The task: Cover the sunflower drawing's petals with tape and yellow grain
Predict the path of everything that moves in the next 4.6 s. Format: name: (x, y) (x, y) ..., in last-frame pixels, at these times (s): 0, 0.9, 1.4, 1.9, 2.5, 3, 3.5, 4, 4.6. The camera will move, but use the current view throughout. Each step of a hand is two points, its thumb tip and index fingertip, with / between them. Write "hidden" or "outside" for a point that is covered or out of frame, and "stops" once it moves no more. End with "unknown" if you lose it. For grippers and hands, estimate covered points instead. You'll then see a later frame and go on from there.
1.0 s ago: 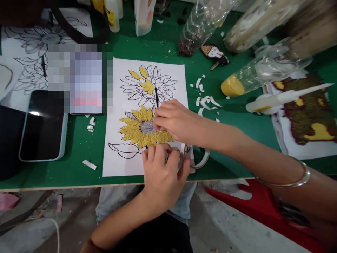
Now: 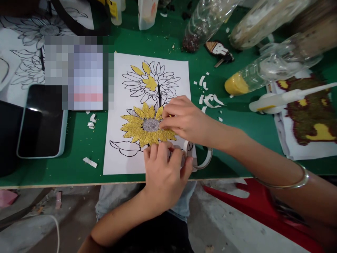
white tape roll: (200, 153) (199, 153) (199, 153) (200, 153) (201, 152) (200, 151) (197, 147) (202, 140) (215, 136)
left hand: (188, 156)/(181, 158) (187, 155)/(181, 156) (187, 155)/(180, 156) (188, 155)/(181, 156) (187, 154)/(180, 158) (187, 154)/(180, 155) (186, 154)/(183, 135) (172, 146)/(172, 113) (150, 119)/(158, 123)
right hand: (163, 121)/(163, 130) (165, 121)/(164, 128) (165, 123)/(164, 129) (164, 130)/(163, 134) (165, 133)/(167, 136) (165, 129)/(165, 133) (198, 132)/(184, 139) (216, 125)/(202, 136) (206, 117)/(186, 128)

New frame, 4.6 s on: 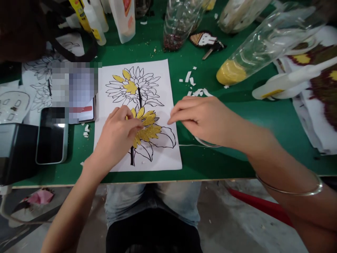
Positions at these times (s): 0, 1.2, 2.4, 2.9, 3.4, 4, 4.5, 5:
white tape roll: (210, 134) (215, 129) stops
left hand: (132, 125)/(143, 128) (138, 124)/(144, 128) (139, 124)/(142, 128) (130, 131)/(138, 132) (134, 141)/(141, 141) (136, 143)/(140, 142) (136, 142)/(140, 143) (134, 142)/(138, 149)
right hand: (184, 118)/(169, 130) (165, 118)/(156, 124) (166, 119)/(157, 124) (158, 120)/(152, 125) (147, 123)/(148, 133) (144, 124)/(146, 134) (142, 125)/(147, 132) (135, 132)/(146, 133)

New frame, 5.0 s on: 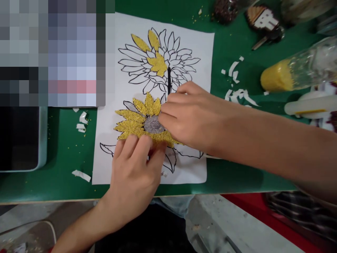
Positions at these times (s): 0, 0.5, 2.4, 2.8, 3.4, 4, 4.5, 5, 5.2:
white tape roll: (243, 137) (243, 137) (243, 137) (243, 137) (238, 139) (235, 139) stops
small white tape piece: hidden hidden hidden (215, 150) (230, 166) stops
left hand: (157, 147)/(159, 157) (157, 148)/(159, 154) (155, 147)/(163, 144) (157, 147)/(166, 143) (167, 144)/(176, 126) (166, 141)/(172, 126) (165, 141)/(171, 127) (166, 141)/(174, 131) (166, 140)/(174, 132)
right hand: (159, 132)/(170, 134) (157, 130)/(169, 135) (209, 132)/(220, 140) (231, 153)/(221, 159) (234, 160)/(234, 169) (239, 161)/(235, 165) (238, 159)/(237, 165) (237, 158)/(238, 163) (242, 157)/(242, 159)

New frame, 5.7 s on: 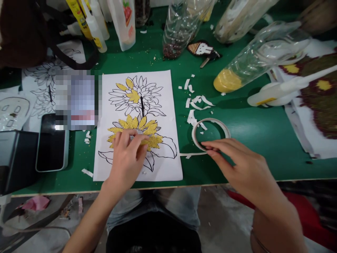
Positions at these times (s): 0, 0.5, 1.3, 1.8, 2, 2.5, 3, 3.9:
white tape roll: (211, 136) (207, 137) (204, 143) (206, 140) (205, 140) (204, 142) (201, 141) hidden
left hand: (143, 143)/(147, 139) (169, 160)/(176, 152) (185, 159)/(186, 159) (183, 164)/(186, 158) (183, 164)/(185, 160) (177, 163)/(184, 154) (179, 161)/(184, 148) (137, 153)/(145, 154)
right hand: (209, 152)/(202, 145) (202, 152)/(196, 147) (196, 159)/(182, 150) (189, 154)/(187, 159) (191, 149)/(193, 156) (219, 133)/(216, 133) (191, 154)/(181, 155) unknown

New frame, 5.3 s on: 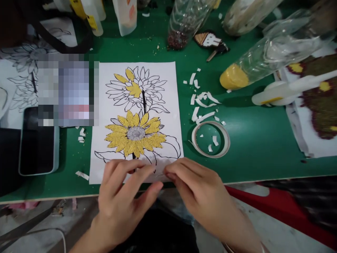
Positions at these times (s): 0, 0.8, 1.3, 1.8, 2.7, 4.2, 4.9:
small white tape piece: (162, 176) (162, 162) (160, 163) (156, 163) (161, 168) (161, 176) (157, 177)
left hand: (150, 178)/(153, 170) (151, 170)/(163, 167) (151, 167)/(162, 163) (152, 165)/(154, 149) (149, 170)/(158, 170) (153, 177)/(160, 182) (153, 176)/(153, 186)
right hand: (174, 173)/(166, 183) (173, 163)/(161, 154) (172, 169)/(156, 168) (167, 163)/(163, 150) (168, 171)/(168, 161) (167, 178)/(166, 174) (163, 181)/(166, 176)

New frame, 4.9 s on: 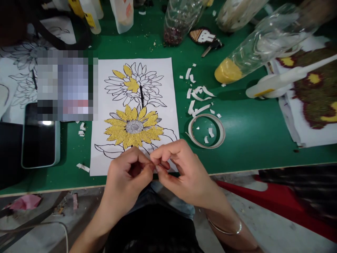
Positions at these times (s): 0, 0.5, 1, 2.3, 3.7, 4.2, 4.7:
small white tape piece: (154, 165) (155, 165) (156, 160) (154, 154) (156, 161) (153, 159) (151, 161)
left hand: (150, 164)/(150, 174) (157, 162)/(151, 172) (154, 161)/(155, 161) (154, 153)/(154, 158) (151, 162)/(157, 172) (151, 161)/(154, 167) (148, 161)/(151, 168)
right hand: (160, 169)/(162, 162) (159, 169)/(169, 170) (159, 160)/(155, 162) (157, 157)/(154, 151) (159, 160)/(159, 167) (162, 161)/(157, 162) (157, 162)/(150, 164)

